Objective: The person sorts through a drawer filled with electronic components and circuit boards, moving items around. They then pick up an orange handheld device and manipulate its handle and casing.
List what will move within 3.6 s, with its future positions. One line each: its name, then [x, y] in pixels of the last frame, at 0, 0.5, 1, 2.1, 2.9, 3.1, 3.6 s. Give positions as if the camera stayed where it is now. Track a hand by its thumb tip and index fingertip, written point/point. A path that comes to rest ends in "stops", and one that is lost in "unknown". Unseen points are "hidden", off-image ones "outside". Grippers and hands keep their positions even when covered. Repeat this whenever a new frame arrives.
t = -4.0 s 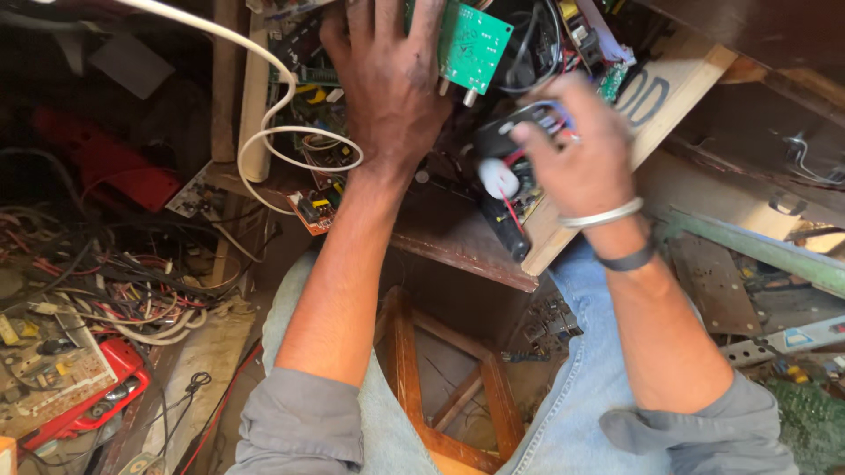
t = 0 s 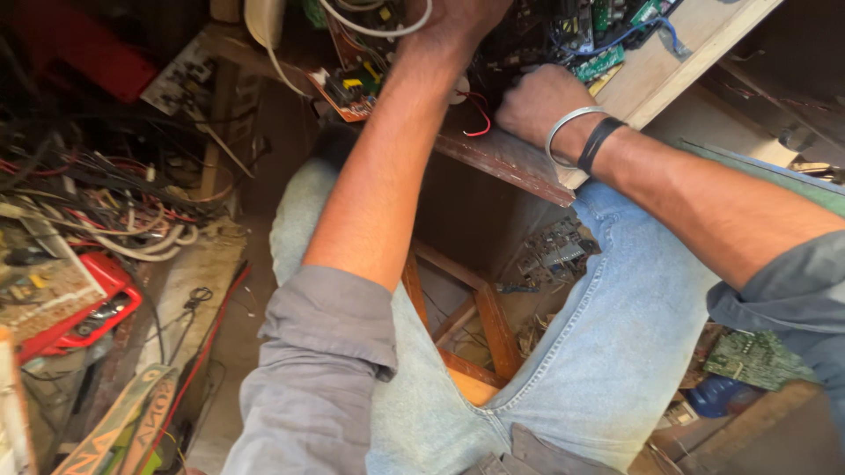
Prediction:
wooden drawer of electronic parts: [488, 59] [488, 59] [488, 59] outside outside stops
small grey board with sockets: hidden [580, 127] [629, 145] hidden hidden outside hidden
right hand: [527, 114]/[534, 121] [544, 138]/[548, 121] [657, 150]/[660, 138] [641, 117]/[608, 100] unknown

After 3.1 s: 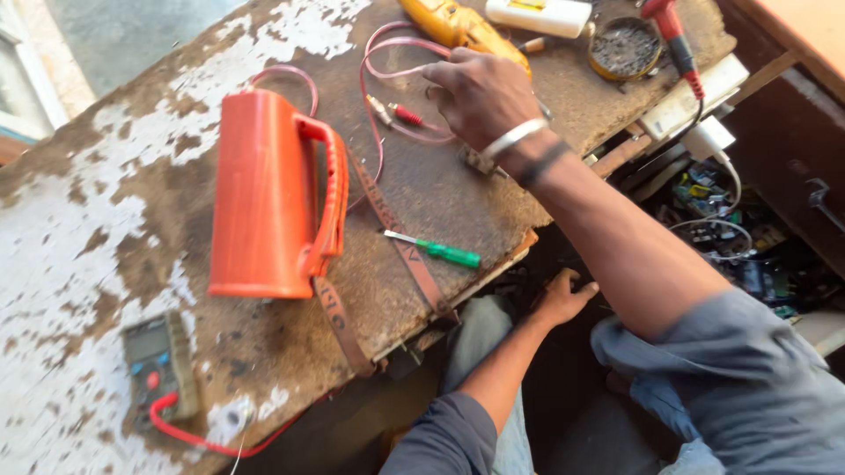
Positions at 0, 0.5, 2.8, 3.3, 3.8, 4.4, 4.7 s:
small grey board with sockets: [483, 158] [497, 131] stops
small green circuit board: hidden hidden outside [687, 292] [714, 301] hidden hidden
left hand: [598, 288]/[578, 277] [615, 296]/[593, 279] [618, 279]/[623, 282] [619, 279]/[625, 283] [621, 283]/[627, 285] [610, 286]/[615, 287] [609, 286]/[618, 286]
right hand: [430, 81]/[431, 77] [844, 393]/[837, 387] outside [805, 311]/outside unknown

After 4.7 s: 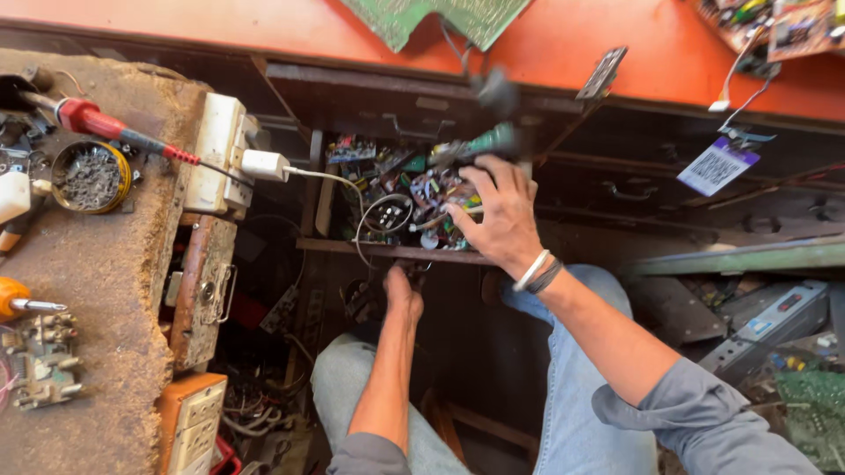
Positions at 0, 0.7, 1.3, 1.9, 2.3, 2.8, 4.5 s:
left hand: [403, 266]/[409, 260] [403, 267]/[409, 262] [397, 264]/[403, 255] [408, 266]/[413, 258] [421, 258]/[428, 251] [425, 247]/[433, 240] [402, 268]/[408, 259]
right hand: [454, 202]/[470, 171] [480, 194]/[498, 155] [473, 224]/[456, 197] [535, 69]/[535, 43] unknown

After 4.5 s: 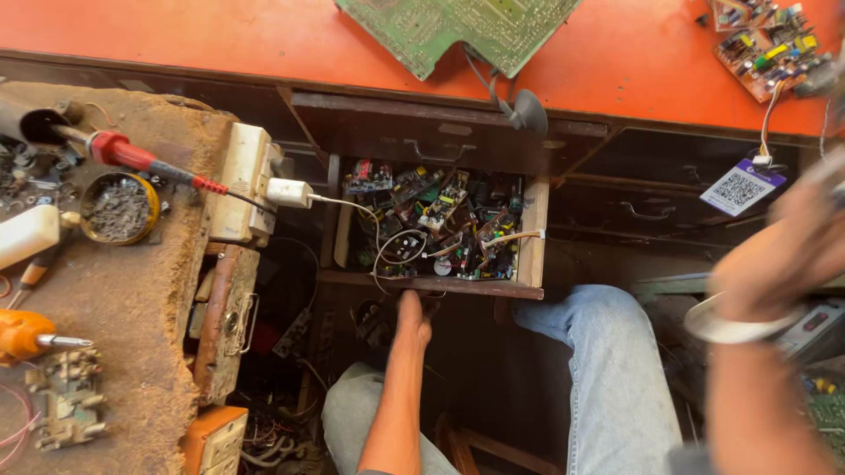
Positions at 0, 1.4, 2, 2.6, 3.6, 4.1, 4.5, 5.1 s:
brown circuit board with trailing wires: [772, 59] [761, 50] [503, 235] [433, 213] [426, 214] stops
small square brown circuit board: [739, 12] [739, 12] [739, 12] hidden outside [697, 141] [458, 209] [454, 235]
right hand: [753, 210]/[769, 189] [727, 81]/[795, 32] [493, 246]/[511, 201] [429, 233]/[442, 180] outside [652, 153]/[680, 121] [461, 235]/[467, 188] [501, 254]/[515, 217]

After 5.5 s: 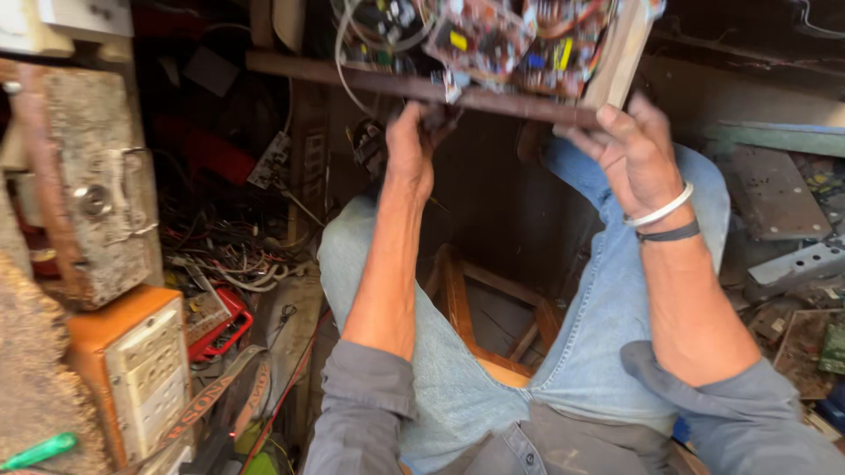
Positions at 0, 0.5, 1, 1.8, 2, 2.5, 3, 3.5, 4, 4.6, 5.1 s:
wooden drawer of electronic parts: [449, 40] hidden hidden outside stops
yellow screwdriver: hidden [427, 180] [426, 153] [424, 106] [424, 94] [414, 192] [414, 192] hidden hidden hidden hidden
wooden stool: [491, 323] [491, 323] [491, 323] [491, 323] [491, 323] [491, 323] [491, 323] [491, 323] [491, 323] [408, 416] hidden
left hand: [422, 105]/[433, 101] outside [377, 76]/[351, 56] [379, 71]/[354, 52] [393, 121]/[397, 105] [374, 261]/[378, 255] [381, 190]/[384, 187] [408, 183]/[404, 178] [375, 205]/[367, 193] [369, 444]/[362, 438] [177, 447]/[185, 448]
right hand: [604, 106]/[584, 84] [562, 77]/[546, 76] [440, 196]/[449, 186] [421, 152]/[419, 112] [391, 208]/[388, 160] [447, 300]/[448, 273] [476, 212]/[483, 206] [414, 176]/[421, 176] [454, 202]/[460, 194] [458, 335]/[460, 327] [402, 205]/[416, 193]

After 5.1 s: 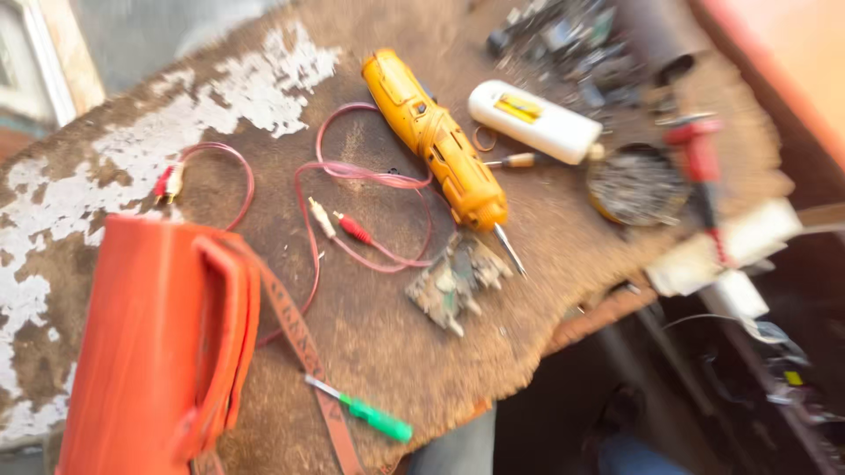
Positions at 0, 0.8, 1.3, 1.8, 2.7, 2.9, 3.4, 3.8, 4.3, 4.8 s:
yellow screwdriver: hidden hidden [529, 359] [562, 416] [449, 274] [458, 236] [527, 210] [570, 195] [483, 249] [409, 276]
wooden stool: hidden hidden outside outside [560, 448] hidden hidden hidden hidden hidden
left hand: [254, 425]/[242, 426] [325, 442]/[320, 441] outside outside outside outside outside outside outside outside
right hand: [525, 410]/[533, 409] [525, 406]/[543, 394] [524, 365]/[539, 357] [542, 439]/[543, 416] [435, 297]/[446, 280] [459, 276]/[477, 263] [509, 254]/[511, 241] [555, 248]/[578, 264] [472, 270]/[486, 258] [390, 302]/[372, 265]

